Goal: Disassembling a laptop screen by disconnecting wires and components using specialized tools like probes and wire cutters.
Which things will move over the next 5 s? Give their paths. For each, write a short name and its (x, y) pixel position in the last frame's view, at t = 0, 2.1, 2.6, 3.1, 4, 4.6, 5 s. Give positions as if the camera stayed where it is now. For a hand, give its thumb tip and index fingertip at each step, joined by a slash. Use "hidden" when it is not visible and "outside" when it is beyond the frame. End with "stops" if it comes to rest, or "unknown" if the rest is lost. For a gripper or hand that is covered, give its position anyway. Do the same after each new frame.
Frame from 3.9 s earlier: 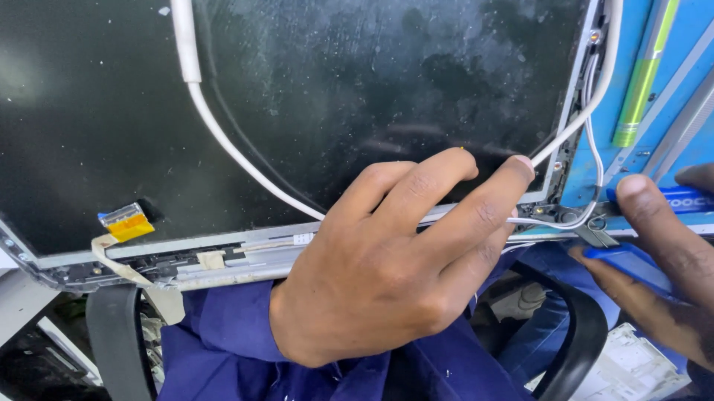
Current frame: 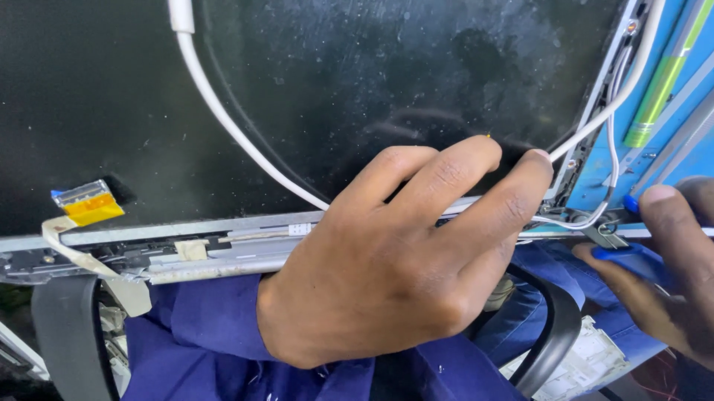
blue-handled wire cutters: (636, 237) (620, 234) (617, 230) (630, 255) (585, 274) (584, 287) (581, 286)
left hand: (519, 189)/(509, 192) (515, 188)/(503, 196) (514, 185)/(500, 199) (518, 199)/(515, 182) (513, 210)/(511, 186) (539, 215)/(521, 187) (522, 219)/(523, 184)
right hand: (617, 258)/(623, 214) (622, 243)/(615, 219) (615, 260)/(617, 199) (579, 283)/(645, 194) (547, 285)/(615, 246) (533, 285)/(619, 239) (533, 283)/(620, 248)

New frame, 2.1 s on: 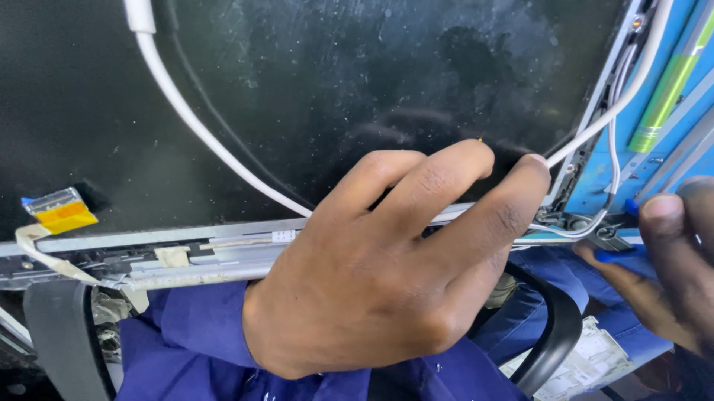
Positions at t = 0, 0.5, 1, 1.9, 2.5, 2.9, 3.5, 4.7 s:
blue-handled wire cutters: (627, 238) (625, 234) (637, 263) (589, 282) (586, 297) (584, 296) (573, 291) (587, 295)
left hand: (512, 197)/(500, 205) (511, 194)/(496, 208) (515, 209)/(513, 191) (508, 224)/(509, 194) (537, 230)/(519, 196) (517, 234)/(521, 193) (528, 219)/(519, 188) (526, 231)/(504, 216)
right hand: (629, 247)/(623, 224) (621, 265)/(626, 202) (582, 290)/(655, 199) (548, 292)/(621, 254) (533, 293)/(626, 248) (533, 292)/(626, 258) (530, 286)/(606, 270) (545, 285)/(622, 263)

